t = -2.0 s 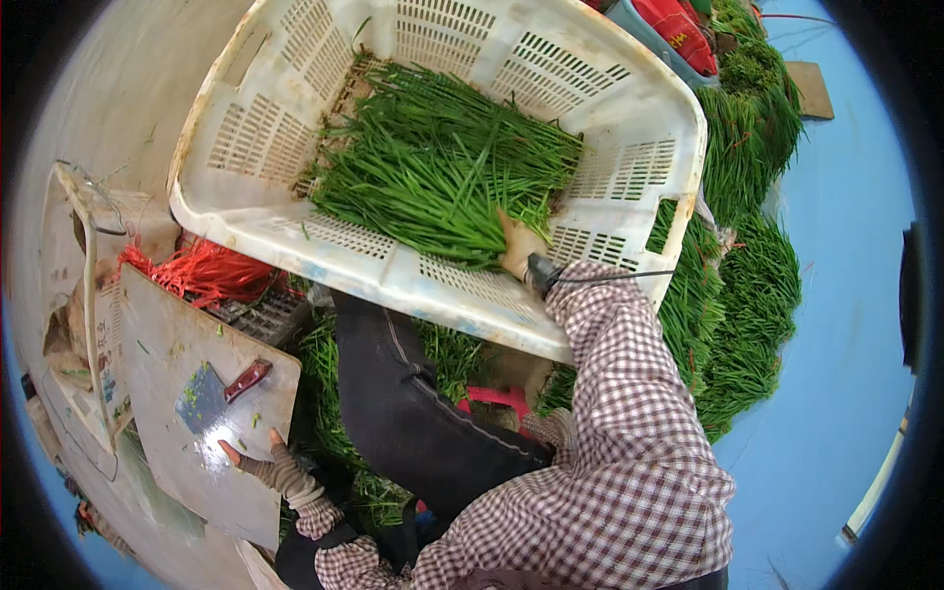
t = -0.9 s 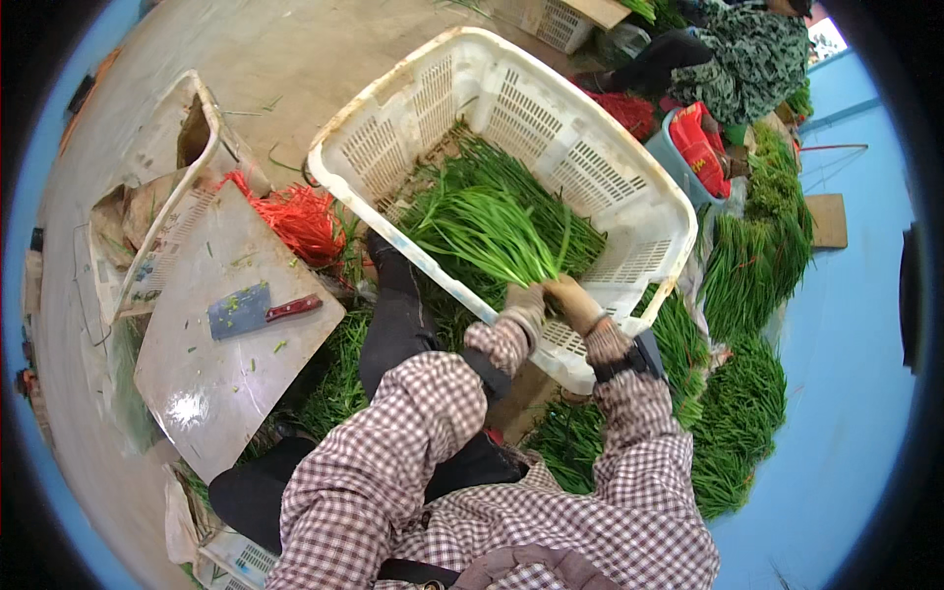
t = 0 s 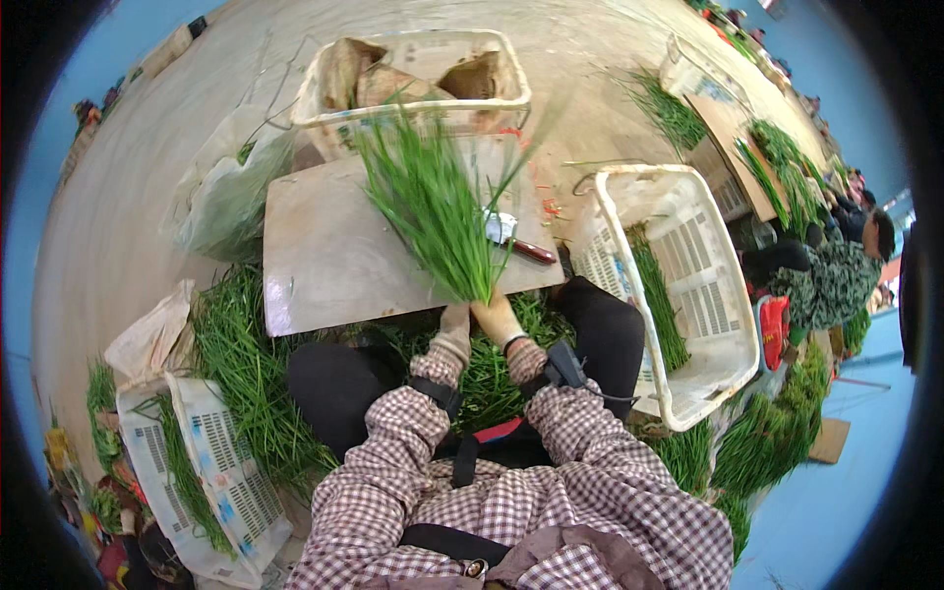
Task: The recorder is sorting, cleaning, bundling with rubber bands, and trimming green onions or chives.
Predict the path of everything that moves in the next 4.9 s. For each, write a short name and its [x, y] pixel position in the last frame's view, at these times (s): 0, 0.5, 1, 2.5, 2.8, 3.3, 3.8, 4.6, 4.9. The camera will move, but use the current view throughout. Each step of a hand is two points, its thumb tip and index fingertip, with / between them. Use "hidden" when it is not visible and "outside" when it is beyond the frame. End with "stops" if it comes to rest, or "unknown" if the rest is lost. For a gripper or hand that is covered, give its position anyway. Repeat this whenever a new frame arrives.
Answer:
bunch of green chives: [440, 218] [445, 251] [434, 251] [321, 235] [301, 279] [276, 300] [253, 321] [266, 290] [280, 274]
left hand: [464, 278]/[467, 267] [457, 318]/[467, 321] [399, 267]/[386, 279] [330, 219]/[335, 214] [299, 265]/[297, 253] [237, 303]/[234, 283] [171, 306]/[170, 288] [214, 274]/[212, 256] [234, 259]/[232, 242]
right hand: [470, 297]/[481, 271] [486, 320]/[515, 291] [465, 251]/[481, 255] [462, 301]/[463, 268] [457, 344]/[457, 335] [410, 310]/[427, 221] [496, 359]/[489, 335] [471, 393]/[472, 374] [419, 339]/[412, 325]

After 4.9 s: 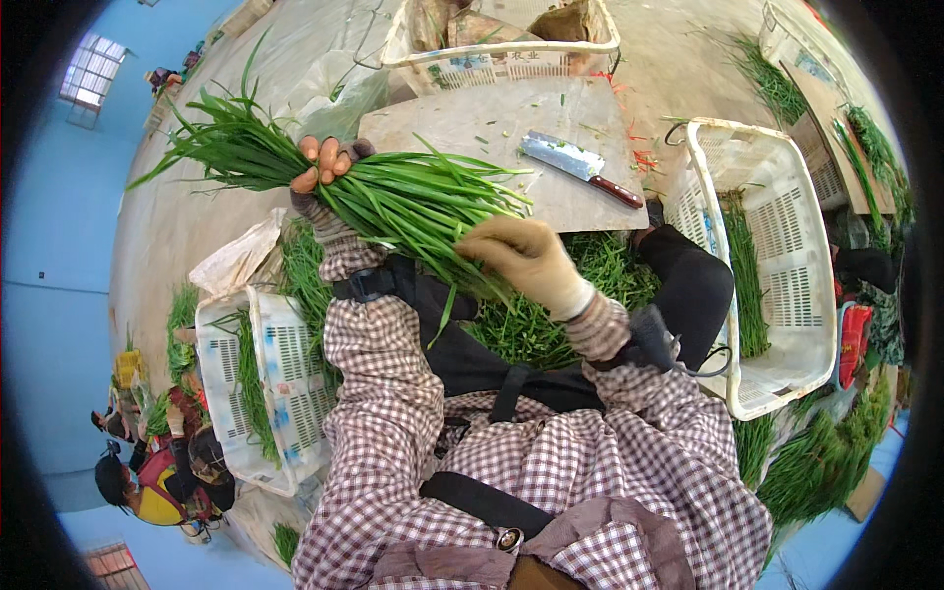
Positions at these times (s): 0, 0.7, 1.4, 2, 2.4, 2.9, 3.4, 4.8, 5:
bunch of green chives: [354, 184] [356, 200] [353, 213] [332, 222] [335, 223] [349, 219] [343, 246] [348, 262] [341, 261]
left hand: [309, 170]/[308, 155] [296, 182]/[295, 166] [290, 199]/[291, 182] [244, 219]/[244, 200] [259, 218]/[255, 201] [277, 215]/[274, 199] [246, 250]/[251, 229] [261, 266]/[262, 246] [244, 268]/[247, 250]
right hand: [483, 255]/[478, 241] [510, 314]/[512, 308] [543, 291]/[543, 282] [553, 295]/[561, 261] [577, 235]/[568, 234] [510, 289]/[514, 280] [496, 238]/[494, 238] [497, 277]/[493, 285] [543, 299]/[539, 294]

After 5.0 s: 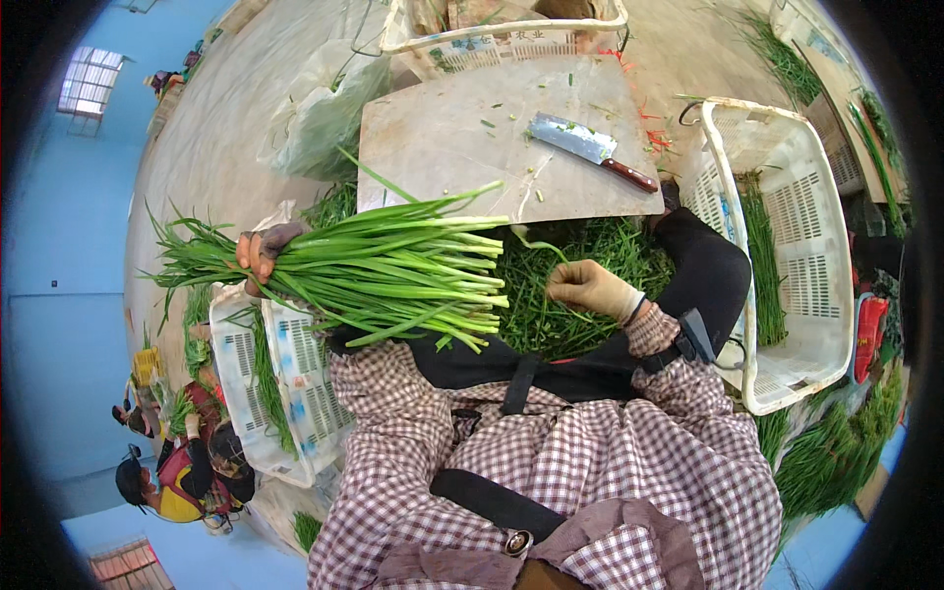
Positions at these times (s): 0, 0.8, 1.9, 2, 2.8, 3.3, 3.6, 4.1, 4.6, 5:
bunch of green chives: [342, 265] [377, 246] [375, 187] [374, 188] [375, 182] [388, 189] [388, 204] [401, 204] [403, 215] [409, 212]
left hand: [245, 281]/[246, 262] [289, 218]/[291, 207] [311, 161]/[318, 155] [310, 162]/[317, 158] [314, 156]/[326, 157] [324, 190]/[334, 188] [344, 217]/[357, 211] [351, 212]/[365, 199] [365, 221]/[374, 221] [349, 205]/[361, 204]
right hand: [554, 292]/[551, 285] [572, 265]/[568, 285] [595, 225]/[589, 236] [606, 237]/[601, 247] [512, 267]/[509, 240] [574, 244]/[572, 240] [507, 211]/[503, 199] [497, 178]/[512, 159] [480, 206]/[499, 186] [500, 216]/[495, 205]

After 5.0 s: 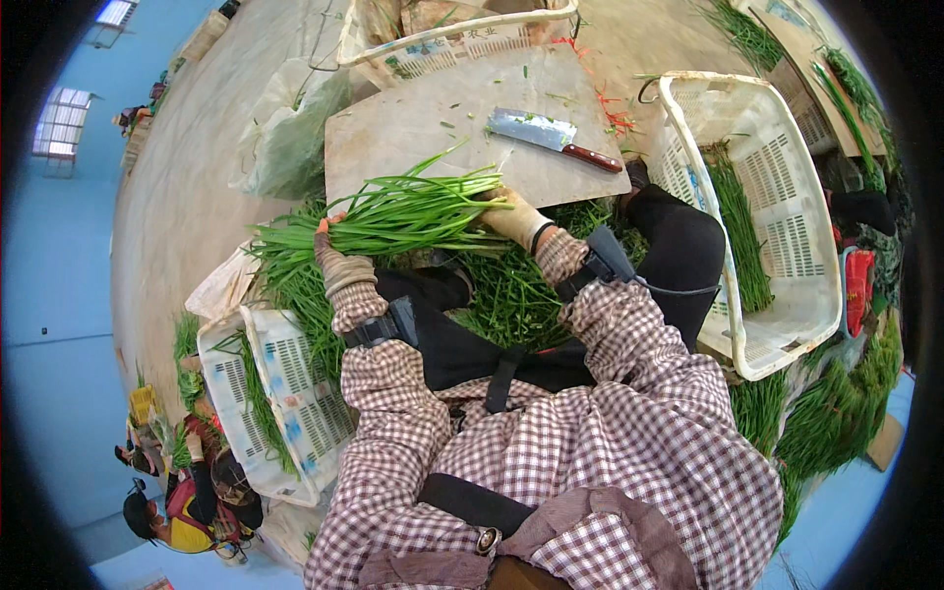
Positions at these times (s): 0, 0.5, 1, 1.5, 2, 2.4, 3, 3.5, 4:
bunch of green chives: [376, 221] [331, 242] [333, 232] [329, 242] [330, 238] [329, 268] [323, 208] [393, 216] [415, 202]
left hand: [318, 221]/[329, 219] [291, 272]/[301, 255] [307, 255]/[315, 242] [299, 256]/[310, 240] [296, 258]/[306, 244] [250, 262]/[254, 250] [305, 208]/[291, 181] [332, 178]/[332, 165] [363, 170]/[365, 156]
right hand: [464, 214]/[459, 204] [535, 247]/[532, 226] [387, 221]/[387, 218] [398, 197]/[394, 184] [430, 204]/[439, 177] [545, 226]/[541, 225] [494, 213]/[496, 201] [612, 146]/[608, 149] [585, 115]/[595, 132]

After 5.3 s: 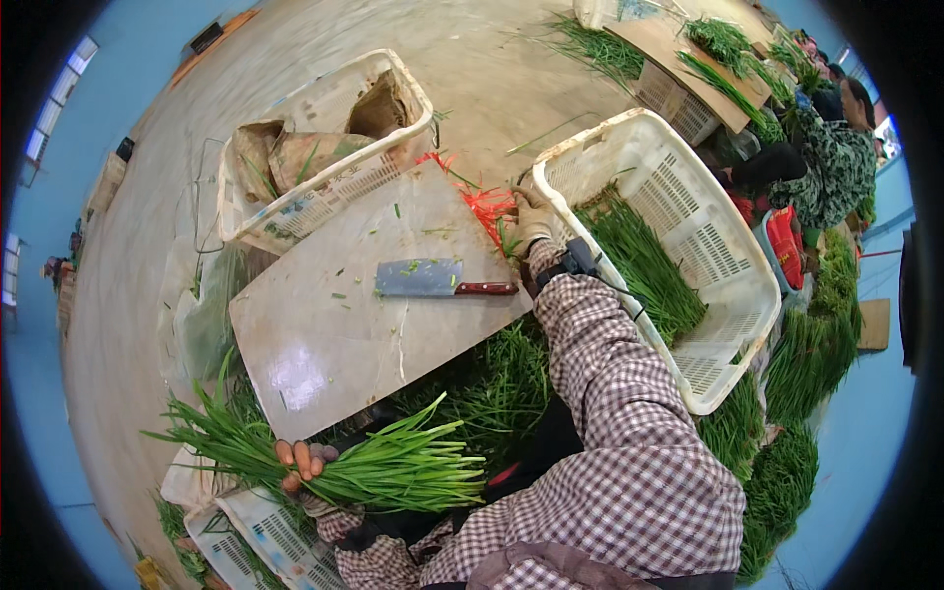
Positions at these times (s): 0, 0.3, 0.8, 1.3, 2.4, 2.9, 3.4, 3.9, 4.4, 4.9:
bunch of green chives: [339, 466] [331, 471] [177, 520] [285, 437] [281, 389] [312, 373] [323, 352] [304, 361] [302, 370] [302, 370]
red plastic tie: [499, 215] [496, 179] [395, 467] [339, 310] [307, 306] stops
left hand: [295, 473]/[289, 458] [290, 476]/[287, 461] [159, 527]/[154, 516] [214, 430]/[212, 416] [317, 367]/[275, 355] [346, 368]/[322, 333] [337, 369]/[313, 330] [300, 388]/[266, 352] [258, 372]/[239, 356] [268, 367]/[248, 325]
right hand: [513, 190]/[509, 187] [540, 152]/[539, 147] [380, 454]/[373, 449] [329, 284]/[330, 286] [365, 347]/[326, 318] [366, 307]/[368, 282] [497, 275]/[495, 244] [686, 327]/[690, 316] [662, 333]/[683, 305] [659, 331]/[681, 302]

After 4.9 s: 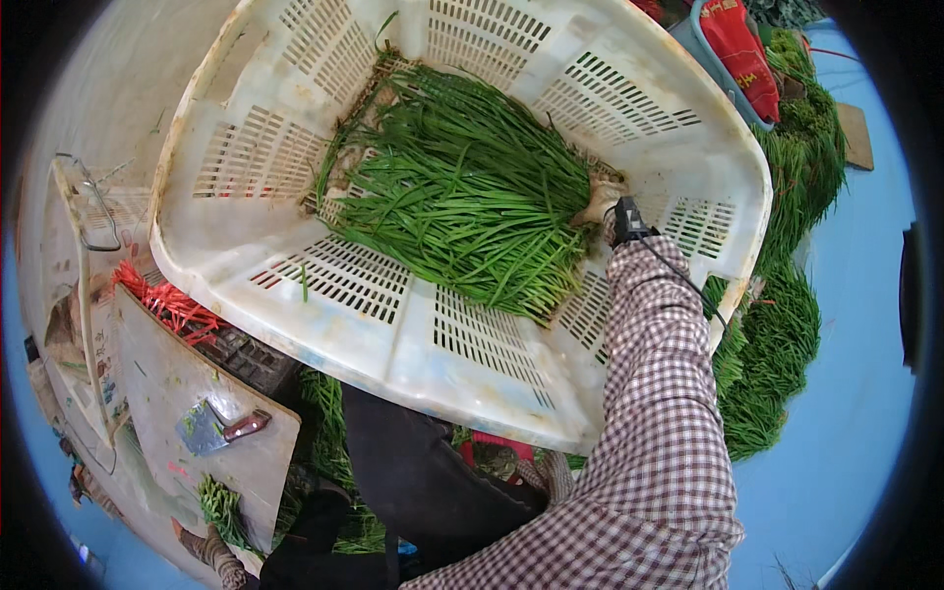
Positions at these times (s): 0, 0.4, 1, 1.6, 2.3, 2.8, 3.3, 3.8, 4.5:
bunch of green chives: [494, 147] [488, 145] [489, 150] [518, 162] [604, 281] [821, 443] [227, 399] [243, 414] [263, 402]
left hand: [206, 524]/[170, 514] [213, 523]/[178, 515] [223, 531]/[193, 529] [327, 462]/[337, 372] [662, 345]/[639, 329] [657, 574]/[589, 502] [262, 464]/[260, 436] [293, 492]/[292, 452] [285, 454]/[271, 427]
right hand: [569, 222]/[590, 163] [578, 220]/[595, 174] [567, 228]/[587, 178] [606, 222]/[590, 221] [651, 355]/[637, 335] [663, 491]/[631, 428] [287, 477]/[278, 437] [281, 467]/[277, 444] [306, 477]/[283, 426]

